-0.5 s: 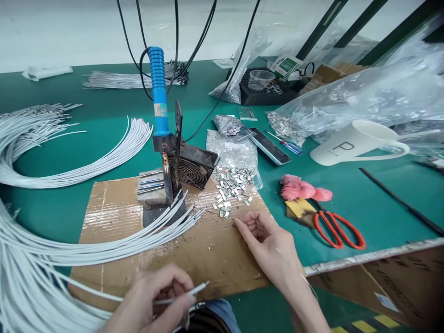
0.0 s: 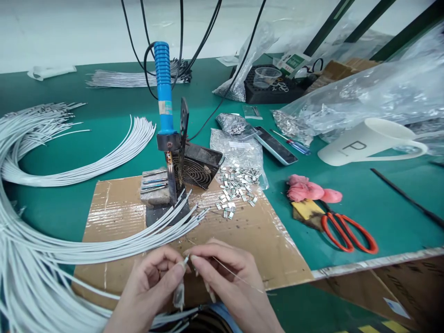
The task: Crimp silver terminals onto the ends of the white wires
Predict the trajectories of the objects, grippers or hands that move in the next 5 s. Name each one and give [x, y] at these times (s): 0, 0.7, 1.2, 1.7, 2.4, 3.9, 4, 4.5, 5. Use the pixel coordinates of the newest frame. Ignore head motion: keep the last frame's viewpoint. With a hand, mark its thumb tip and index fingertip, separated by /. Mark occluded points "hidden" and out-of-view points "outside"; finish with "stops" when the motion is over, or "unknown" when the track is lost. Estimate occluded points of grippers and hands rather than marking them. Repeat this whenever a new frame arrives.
white wire: [97, 291] [100, 290] [99, 296] [102, 288] [98, 292] [104, 296] [104, 298] [102, 294] [101, 293]
small silver terminal: [188, 257] [191, 262] [195, 284] [194, 265] [196, 272] [210, 240] stops
left hand: [186, 259]/[183, 275] [194, 261]/[184, 277] [201, 284]/[184, 300] [193, 263]/[183, 291] [188, 265]/[185, 271] [197, 271]/[186, 277] [197, 276]/[188, 283] [191, 272]/[185, 281] [190, 271]/[183, 277]
right hand: [191, 256]/[183, 260] [192, 261]/[184, 262] [186, 289]/[198, 297] [191, 260]/[193, 277] [192, 264]/[183, 265] [207, 250]/[211, 268] [197, 264]/[210, 289] [202, 236]/[216, 282] [204, 234]/[214, 270]

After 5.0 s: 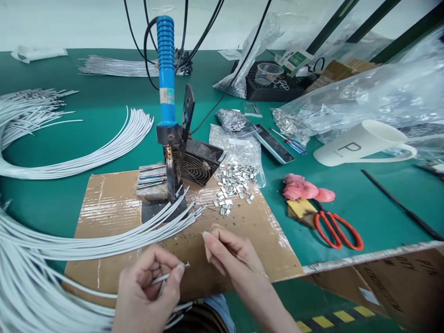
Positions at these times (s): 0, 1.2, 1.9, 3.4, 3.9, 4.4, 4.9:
small silver terminal: [207, 237] [207, 237] [207, 237] [207, 237] [200, 240] [189, 246] [183, 251]
thin solder wire: hidden [228, 281] [224, 279] [223, 261] [227, 260] [231, 258] [231, 262]
left hand: [186, 267]/[179, 274] [183, 261]/[179, 271] [187, 258]/[173, 268] [184, 257]/[168, 267] [176, 244]/[166, 248] [185, 252]/[174, 257] [185, 252]/[176, 259]
right hand: [202, 231]/[210, 266] [186, 260]/[180, 265] [190, 264]/[179, 268] [220, 224]/[228, 255] [202, 238]/[202, 245] [191, 237]/[184, 238] [186, 244]/[176, 239]

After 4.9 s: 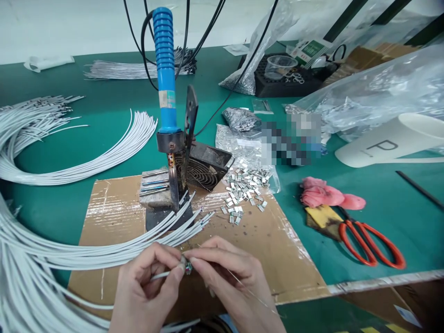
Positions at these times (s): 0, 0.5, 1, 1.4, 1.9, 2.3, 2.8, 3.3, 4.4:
white wire: [94, 305] [94, 304] [91, 299] [90, 292] [93, 286] [92, 286] [92, 277] stops
small silver terminal: [189, 266] [194, 261] [185, 241] [181, 233] [179, 223] [179, 221] stops
thin solder wire: [243, 284] [227, 270] [213, 258] [204, 250] [193, 241] [195, 239] [211, 244] stops
left hand: [191, 268]/[181, 277] [186, 263]/[180, 270] [179, 244]/[173, 250] [176, 235]/[172, 241] [174, 232]/[171, 237] [173, 229]/[170, 234] [173, 217]/[171, 222] stops
right hand: [191, 259]/[180, 254] [212, 248]/[188, 242] [215, 247]/[215, 272] unknown

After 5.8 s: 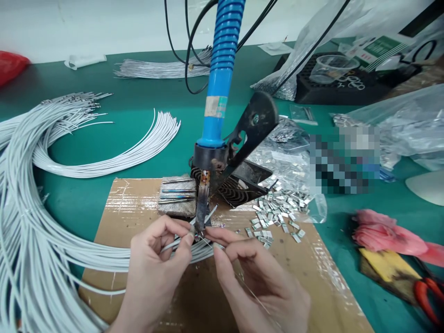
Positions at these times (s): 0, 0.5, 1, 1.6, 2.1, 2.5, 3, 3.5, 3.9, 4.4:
white wire: [103, 292] [103, 294] [102, 293] [101, 293] [101, 294] [102, 294] [101, 293] [102, 292] [102, 294] [101, 311]
small silver terminal: [199, 236] [199, 236] [199, 236] [200, 236] [201, 236] [201, 237] [201, 237] [200, 237] [199, 236] [201, 251]
thin solder wire: [241, 281] [241, 280] [240, 280] [240, 279] [240, 279] [240, 278] [239, 277] [239, 278] [239, 278] [252, 298]
left hand: [192, 235]/[192, 242] [193, 234]/[191, 244] [194, 235]/[191, 242] [195, 236]/[192, 243] [195, 236]/[192, 243] [194, 236]/[193, 243] [194, 237]/[193, 245] [194, 238]/[192, 246] [193, 238]/[192, 246] [197, 254]/[191, 264]
right hand: [216, 248]/[219, 266] [216, 246]/[218, 264] [215, 246]/[217, 264] [215, 246]/[218, 264] [214, 247]/[217, 264] [213, 245]/[217, 263] [212, 246]/[216, 261] [211, 246]/[214, 261] [211, 247]/[214, 262] [264, 245]/[250, 251]

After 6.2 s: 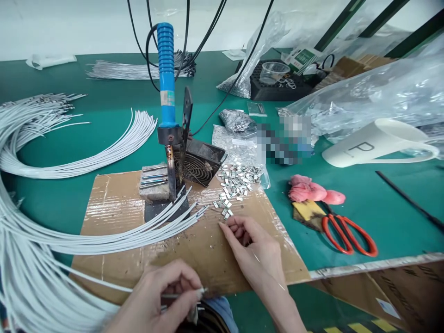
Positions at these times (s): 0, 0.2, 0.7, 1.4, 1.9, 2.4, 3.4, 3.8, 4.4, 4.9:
white wire: [104, 284] [102, 284] [97, 283] [99, 283] [99, 288] [99, 282] [100, 280] [99, 273] stops
small silver terminal: [223, 223] [224, 227] [187, 255] [197, 248] [220, 232] [187, 256] [189, 259] [184, 254] stops
thin solder wire: [267, 272] [260, 264] [230, 276] [239, 273] [254, 259] [229, 274] [229, 274] [215, 280] [231, 270] [222, 275]
left hand: [205, 285]/[200, 293] [196, 255]/[190, 267] [190, 253]/[179, 270] [192, 255]/[179, 271] [188, 255]/[179, 271] [189, 253]/[177, 268] [192, 260]/[180, 274] [190, 251]/[179, 262] [180, 250]/[177, 258] [181, 251]/[177, 260]
right hand: [222, 223]/[225, 227] [221, 227]/[223, 231] [187, 256]/[182, 257] [199, 250]/[192, 249] [209, 236]/[207, 242] [186, 254]/[180, 255] [184, 261]/[190, 272] [186, 259]/[179, 263] [192, 250]/[186, 250] [193, 253]/[180, 243]

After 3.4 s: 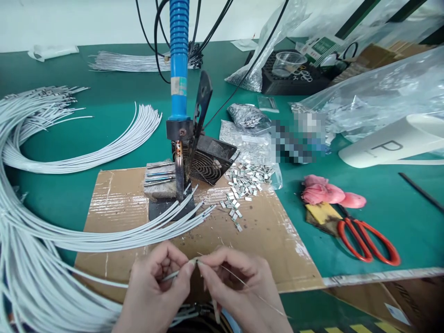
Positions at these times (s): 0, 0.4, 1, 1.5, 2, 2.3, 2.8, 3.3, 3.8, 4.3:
small silver terminal: [196, 262] [190, 256] [192, 253] [192, 254] [192, 249] [192, 250] [193, 255] [190, 252] [189, 247] [189, 248]
thin solder wire: [240, 280] [224, 285] [243, 277] [233, 282] [239, 275] [238, 275] [247, 284] [252, 274] [234, 269] [233, 272]
left hand: [198, 263]/[186, 276] [197, 254]/[185, 264] [187, 252]/[183, 261] [187, 253]/[183, 262] [186, 249]/[182, 257] [188, 250]/[183, 259] [190, 258]/[184, 267] [188, 253]/[182, 263] [186, 247]/[180, 255] [186, 247]/[180, 257]
right hand: [191, 265]/[197, 276] [193, 262]/[185, 265] [199, 253]/[193, 253] [201, 256]/[188, 246] [199, 254]/[192, 253] [197, 253]/[190, 249] [203, 256]/[185, 250] [215, 249]/[200, 248] [194, 250]/[188, 249] [192, 253]/[188, 251]

